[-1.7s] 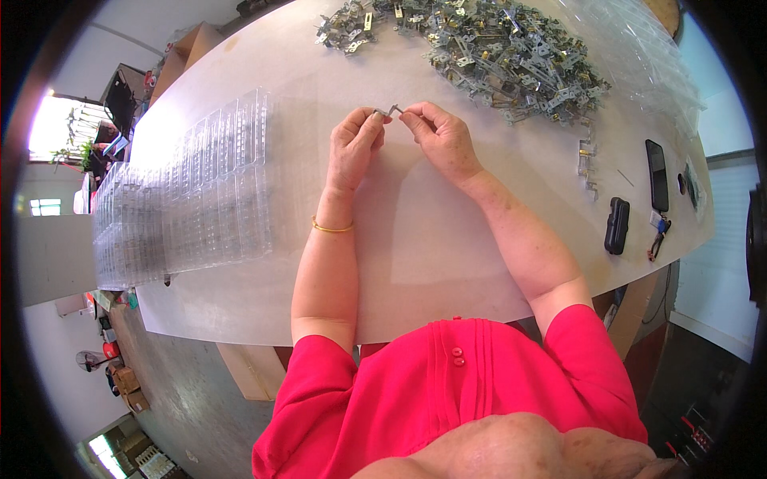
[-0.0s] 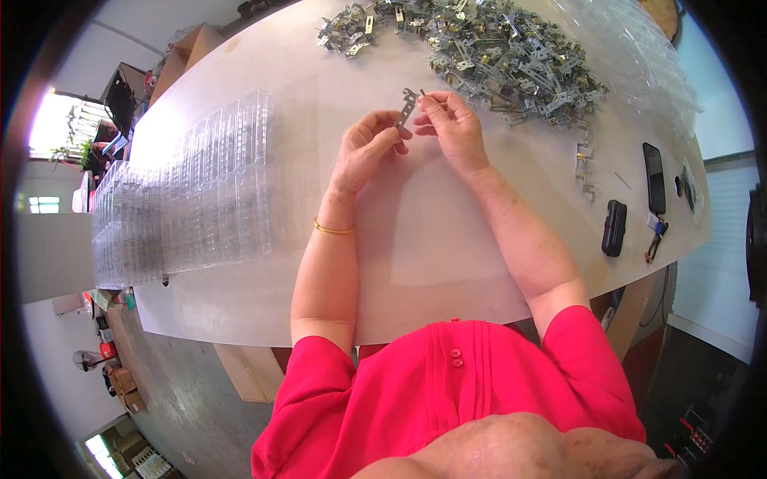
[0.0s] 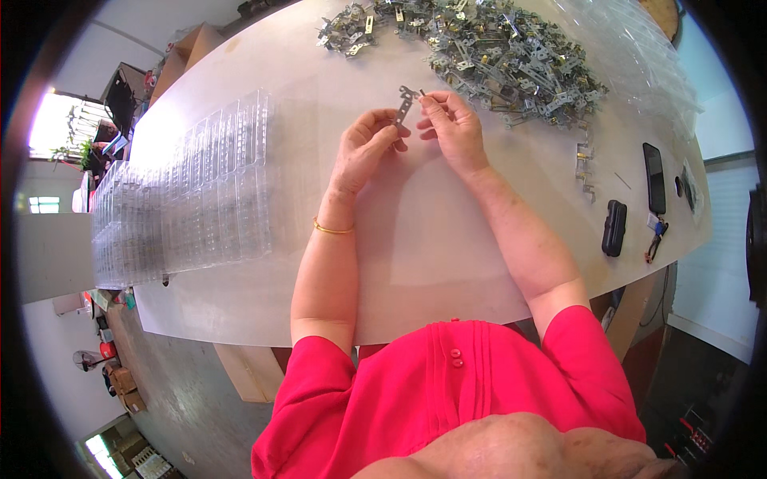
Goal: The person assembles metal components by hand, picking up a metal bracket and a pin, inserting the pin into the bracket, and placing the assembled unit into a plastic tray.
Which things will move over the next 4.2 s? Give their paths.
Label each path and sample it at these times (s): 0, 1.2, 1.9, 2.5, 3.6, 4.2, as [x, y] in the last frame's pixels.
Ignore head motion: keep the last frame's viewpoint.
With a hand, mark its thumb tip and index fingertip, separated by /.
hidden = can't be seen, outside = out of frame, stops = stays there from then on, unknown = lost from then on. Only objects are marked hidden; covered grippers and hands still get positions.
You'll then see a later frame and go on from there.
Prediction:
bent metal bracket: [405, 105] [403, 102] [380, 91] [364, 103] [153, 227] hidden
thin metal pin: [422, 93] [400, 119] [404, 113] [405, 109] [419, 102] [421, 106]
left hand: [395, 126]/[402, 117] [402, 125]/[396, 100] [379, 108]/[378, 100] [369, 112]/[357, 109] [153, 228]/[153, 229] [167, 231]/[166, 234]
right hand: [427, 99]/[423, 100] [409, 121]/[411, 118] [413, 119]/[415, 117] [414, 115]/[415, 115] [426, 110]/[426, 113] [428, 112]/[428, 114]

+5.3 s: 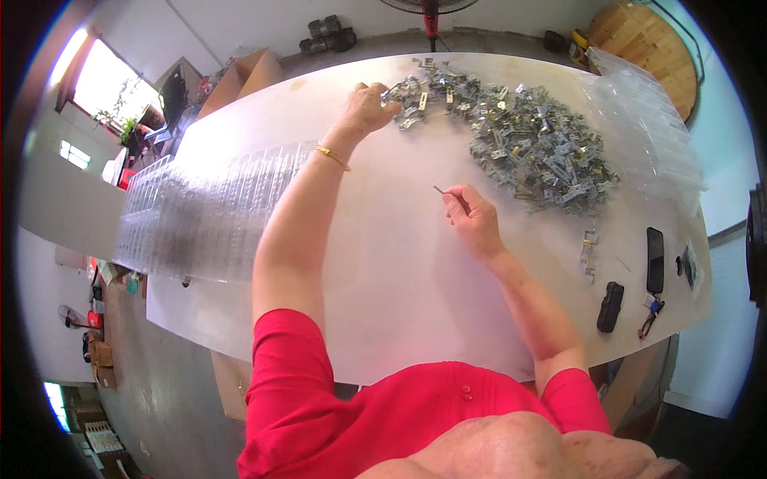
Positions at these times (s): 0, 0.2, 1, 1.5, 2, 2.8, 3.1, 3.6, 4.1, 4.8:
thin metal pin: [439, 190] [450, 189] [422, 235] [417, 235] [405, 246] [404, 256] [406, 252] [405, 248] [403, 255] [385, 294]
bunch of metal brackets: [461, 96] [461, 96] [457, 98] [459, 113] [465, 142] [446, 137] [446, 137] [446, 137] hidden hidden
small bunch of metal brackets: [431, 69] [431, 69] [431, 69] [431, 69] [431, 69] [427, 78] [424, 99] [422, 109] stops
cluster of metal brackets: [407, 103] [407, 103] [407, 103] [407, 103] [407, 103] [407, 103] [407, 103] [378, 125] [389, 143] [403, 175]
left hand: [399, 107]/[383, 91] [428, 101]/[412, 82] [464, 95]/[447, 76] [464, 113]/[447, 95] [465, 147]/[442, 137] [449, 83]/[428, 69] [449, 102]/[433, 92] [394, 99]/[373, 98] [407, 124]/[381, 125] [405, 154]/[369, 155]
right hand: [446, 197]/[448, 198] [462, 195]/[465, 194] [434, 239]/[438, 236] [429, 239]/[434, 236] [419, 251]/[421, 248] [417, 261]/[421, 257] [418, 258]/[419, 252] [416, 253]/[419, 249] [413, 261]/[419, 257] [400, 295]/[404, 292]

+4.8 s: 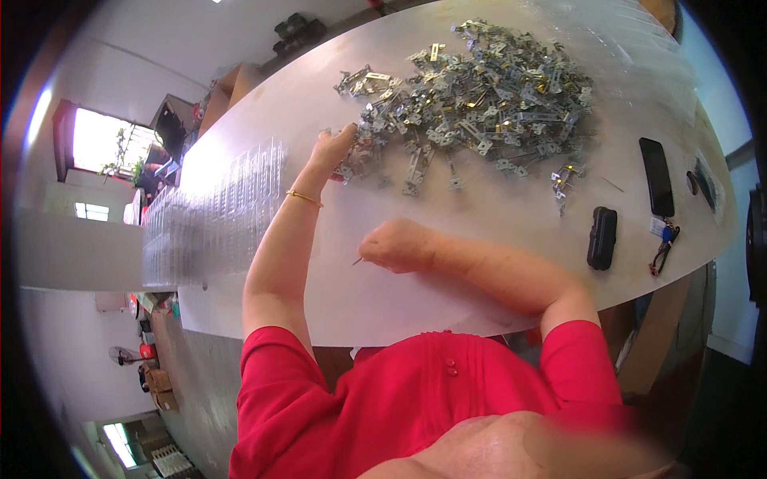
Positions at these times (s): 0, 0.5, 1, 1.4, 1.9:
thin metal pin: [357, 261] [358, 259] [362, 230] [381, 176] [377, 150]
grey metal bracket: hidden hidden [347, 166] [384, 181] [364, 170]
left hand: [355, 129]/[332, 139] [364, 147]/[367, 158] [350, 170]/[345, 163] [379, 192]/[377, 179] [367, 179]/[359, 178]
right hand: [372, 260]/[375, 256] [373, 258]/[375, 256] [376, 231]/[373, 225] [388, 184]/[388, 181] [380, 157]/[381, 153]

